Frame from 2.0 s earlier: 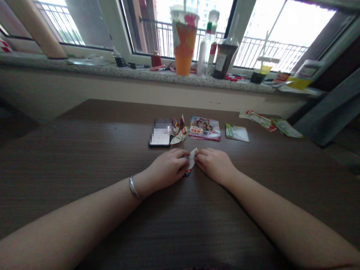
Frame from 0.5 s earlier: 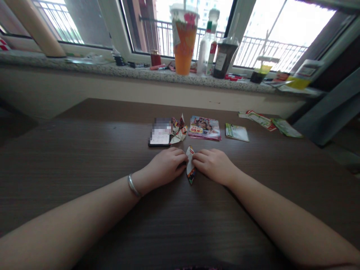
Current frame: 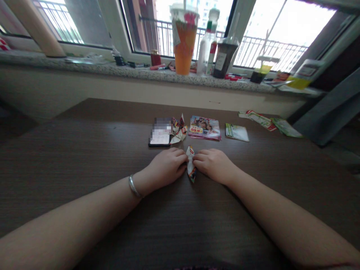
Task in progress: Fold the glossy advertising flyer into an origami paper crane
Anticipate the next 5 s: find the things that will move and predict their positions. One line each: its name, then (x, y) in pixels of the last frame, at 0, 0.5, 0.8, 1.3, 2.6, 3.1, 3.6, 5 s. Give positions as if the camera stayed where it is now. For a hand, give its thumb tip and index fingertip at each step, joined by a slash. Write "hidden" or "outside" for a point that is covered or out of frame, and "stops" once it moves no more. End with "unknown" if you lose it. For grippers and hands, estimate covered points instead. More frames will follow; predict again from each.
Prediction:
left hand: (186, 165)/(187, 164) (187, 167)/(188, 165) (188, 167)/(185, 166) (186, 164)/(186, 165) (190, 162)/(188, 164) (187, 161)/(185, 155) (187, 162)/(187, 160) (187, 162)/(187, 161)
right hand: (194, 167)/(194, 166) (196, 163)/(194, 164) (196, 165)/(194, 166) (194, 165)/(194, 165) (192, 160)/(195, 164) (192, 160)/(195, 162) (192, 160)/(197, 162) (192, 163)/(189, 158)

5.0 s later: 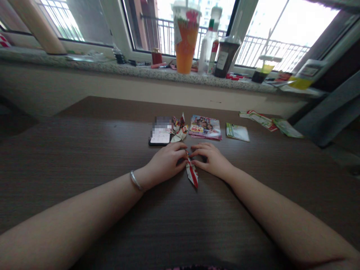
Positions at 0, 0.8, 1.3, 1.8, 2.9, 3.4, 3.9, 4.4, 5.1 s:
partly folded red and white flyer crane: (191, 169) (191, 165) (191, 164) (191, 159) (191, 159) (191, 160) (193, 163) stops

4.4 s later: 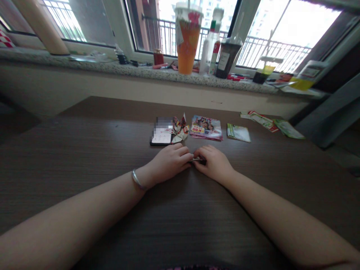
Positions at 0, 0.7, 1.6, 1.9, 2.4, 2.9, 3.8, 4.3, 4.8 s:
partly folded red and white flyer crane: (195, 160) (195, 161) (194, 164) (192, 164) (189, 166) (189, 167) (192, 162) (191, 155) (191, 155)
right hand: (195, 162)/(196, 159) (198, 157)/(197, 161) (197, 161)/(194, 161) (197, 162)/(192, 161) (193, 169)/(190, 167) (193, 168)/(194, 167) (196, 165)/(196, 165) stops

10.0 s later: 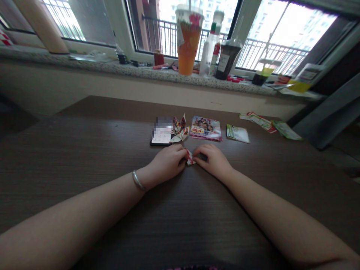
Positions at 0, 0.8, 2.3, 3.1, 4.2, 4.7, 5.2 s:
right hand: (194, 159)/(194, 157) (195, 164)/(195, 161) (194, 161)/(194, 159) (195, 163)/(198, 165) (194, 160)/(198, 163) (193, 160)/(197, 162) (193, 161)/(194, 160)

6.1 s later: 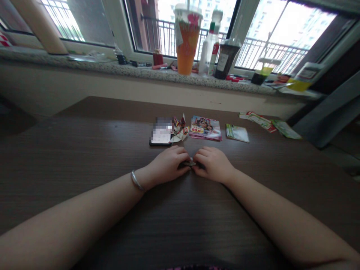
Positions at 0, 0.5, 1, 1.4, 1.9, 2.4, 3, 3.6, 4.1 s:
partly folded red and white flyer crane: (190, 164) (191, 160) (189, 157) (188, 154) (188, 151) (188, 153) (191, 158) stops
left hand: (189, 168)/(189, 163) (188, 161)/(186, 161) (192, 159)/(187, 159) (191, 156)/(190, 156) (191, 154)/(192, 157) (192, 159)/(189, 160) (191, 157)/(191, 156) stops
right hand: (194, 167)/(195, 164) (195, 163)/(195, 162) (194, 160)/(196, 163) stops

